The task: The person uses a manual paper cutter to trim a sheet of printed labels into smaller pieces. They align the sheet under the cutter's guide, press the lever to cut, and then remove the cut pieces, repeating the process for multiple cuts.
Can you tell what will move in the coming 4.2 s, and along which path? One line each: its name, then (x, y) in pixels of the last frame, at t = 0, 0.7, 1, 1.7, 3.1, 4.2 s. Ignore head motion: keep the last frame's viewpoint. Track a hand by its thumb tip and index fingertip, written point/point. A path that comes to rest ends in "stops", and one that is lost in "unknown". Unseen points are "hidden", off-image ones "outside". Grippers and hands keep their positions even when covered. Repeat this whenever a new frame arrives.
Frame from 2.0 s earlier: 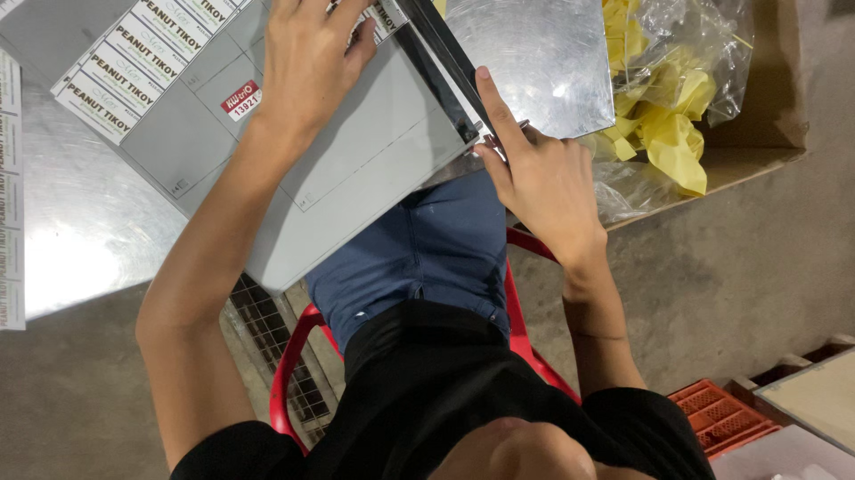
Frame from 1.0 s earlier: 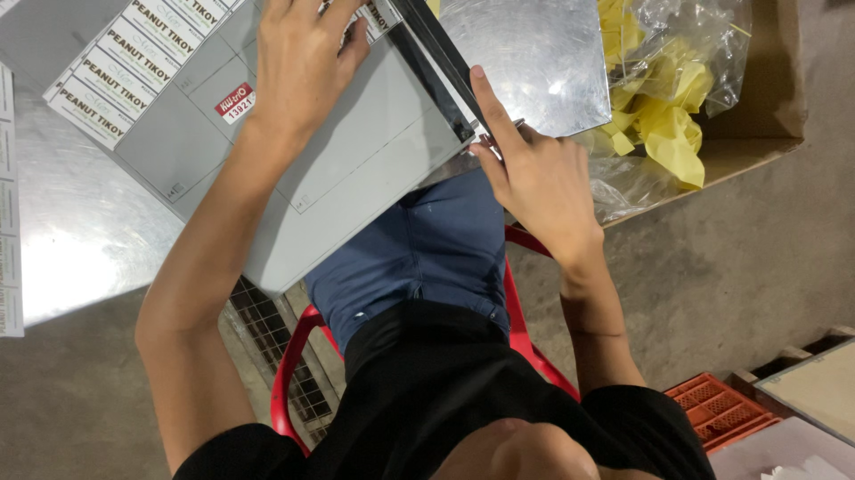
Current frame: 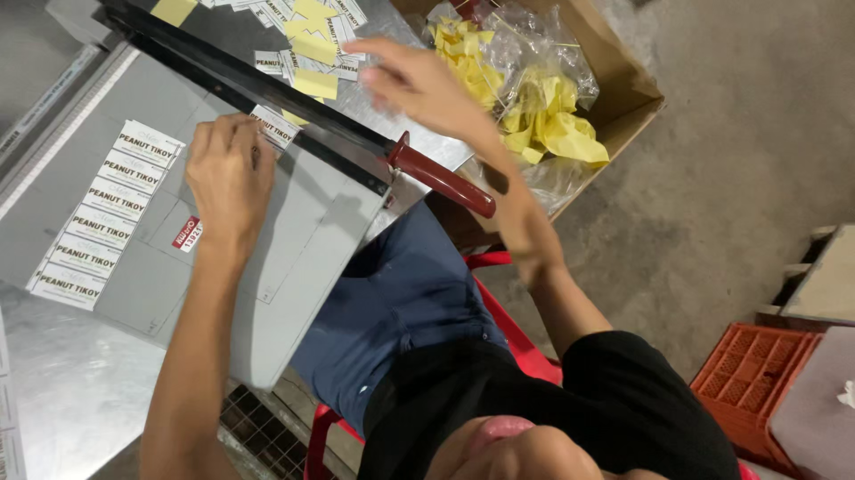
black cutter lever with red handle: (314, 111) (314, 111) (303, 132) (303, 136) (303, 140) (271, 135)
strip of Peanut Tikoy labels: (271, 127) (283, 128) (280, 141) (263, 137) (257, 145) (252, 143)
left hand: (257, 143)/(257, 135) (278, 149)/(266, 131) (284, 162)/(269, 143) (264, 161)/(247, 146) (261, 159)/(239, 154) (265, 161)/(246, 141)
right hand: (365, 87)/(333, 41) (361, 74)/(345, 62) (396, 202)/(373, 141) (380, 194)/(341, 139) (378, 196)/(343, 146) (383, 207)/(351, 155)

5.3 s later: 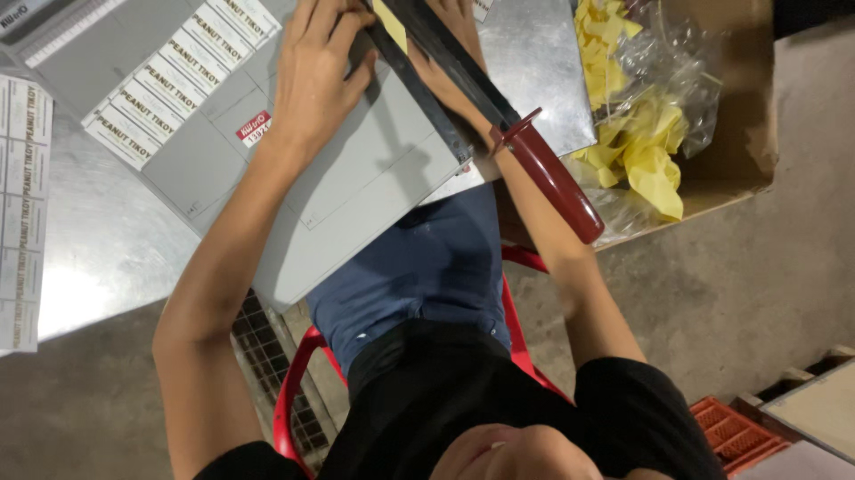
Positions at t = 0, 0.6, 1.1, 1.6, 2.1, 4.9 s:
black cutter lever with red handle: (448, 53) (448, 53) (448, 53) (448, 53) (476, 70) (442, 81)
strip of Peanut Tikoy labels: (389, 24) (412, 24) hidden hidden hidden hidden
strip of Peanut Tikoy labels: (182, 73) (182, 73) (217, 94) (234, 97) (380, 125) (341, 106)
left hand: (366, 61)/(364, 32) (364, 39)/(367, 17) (268, 62)/(237, 19) (252, 32)/(252, 19) (380, 92)/(400, 50) (378, 73)/(372, 47)
right hand: (403, 25)/outside (394, 39)/outside (465, 18)/outside (545, 11)/outside (506, 186)/(525, 119) (483, 174)/(481, 112)

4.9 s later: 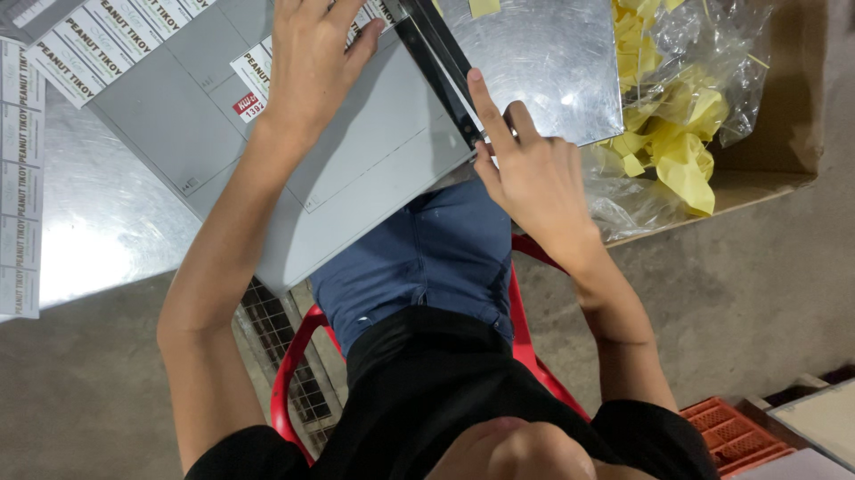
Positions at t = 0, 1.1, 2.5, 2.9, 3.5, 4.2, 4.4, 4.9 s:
strip of Peanut Tikoy labels: (310, 48) (326, 25) (337, 21) (323, 19) (323, 21) stops
right hand: (481, 146)/(479, 75) (482, 136)/(484, 59) outside unknown

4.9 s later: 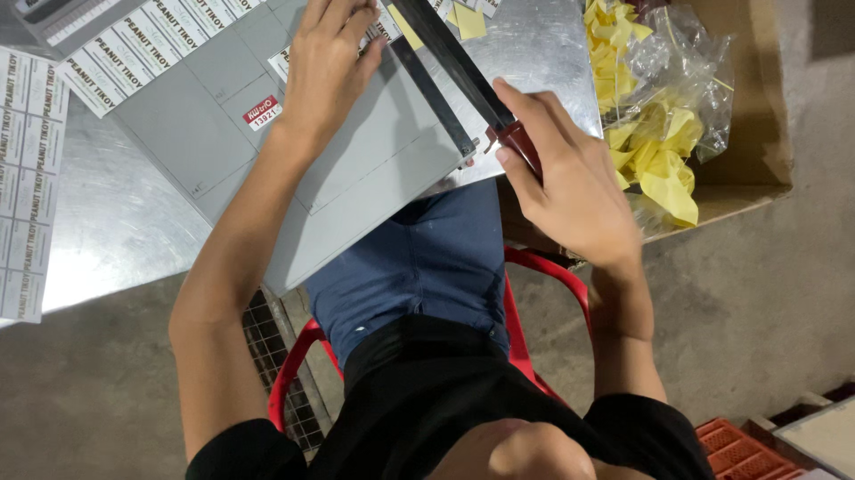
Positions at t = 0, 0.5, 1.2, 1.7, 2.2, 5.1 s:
black cutter lever with red handle: (448, 51) (444, 58) (442, 67) (442, 67) (440, 69) (453, 70)
strip of Peanut Tikoy labels: (334, 43) (348, 36) (362, 37) (360, 37) (359, 38) hidden
left hand: (375, 46)/(373, 24) (355, 47)/(351, 26) (366, 39)/(362, 19) stops
right hand: (503, 151)/(501, 88) (494, 164)/(488, 103) (492, 167)/(483, 113) (491, 168)/(482, 114) (492, 170)/(482, 118) (499, 165)/(496, 103)

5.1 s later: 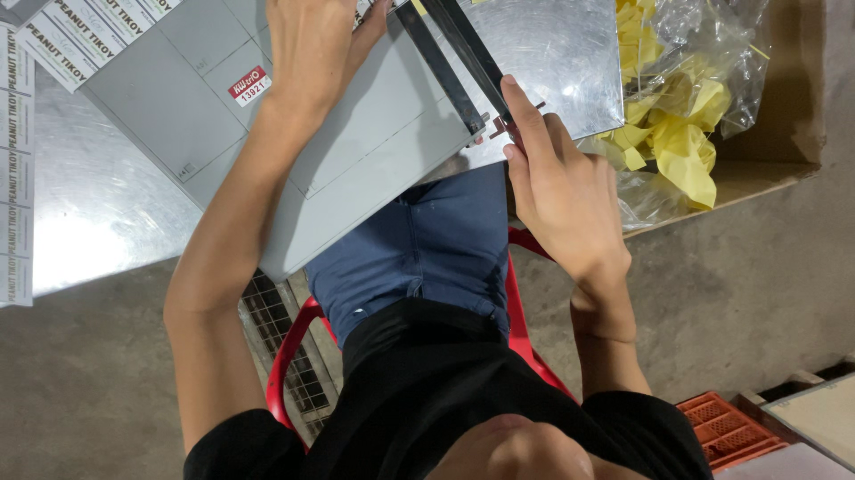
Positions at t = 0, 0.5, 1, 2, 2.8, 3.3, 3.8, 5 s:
black cutter lever with red handle: (465, 37) (458, 32) (444, 42) (469, 15) (463, 25) (459, 29) (447, 29) (464, 19)
strip of Peanut Tikoy labels: hidden hidden outside outside outside (390, 1) outside outside
right hand: (513, 149)/(513, 78) (509, 150)/(508, 82) (495, 154)/(499, 91) outside (518, 155)/(519, 88) (516, 168)/(518, 105) (503, 164)/(506, 106) (454, 16)/outside

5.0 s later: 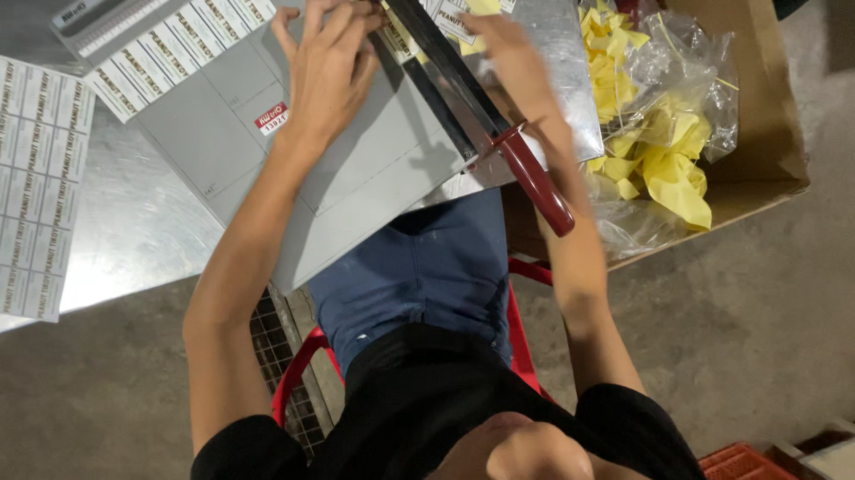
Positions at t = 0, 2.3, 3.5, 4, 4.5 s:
black cutter lever with red handle: (448, 64) (432, 76) (431, 81) (429, 87) (436, 79)
strip of Peanut Tikoy labels: (182, 44) hidden hidden hidden (324, 80)
right hand: (439, 62)/(454, 2) (473, 167)/(466, 97) (472, 167)/(465, 103) (469, 170)/(463, 110) (482, 167)/(473, 97)

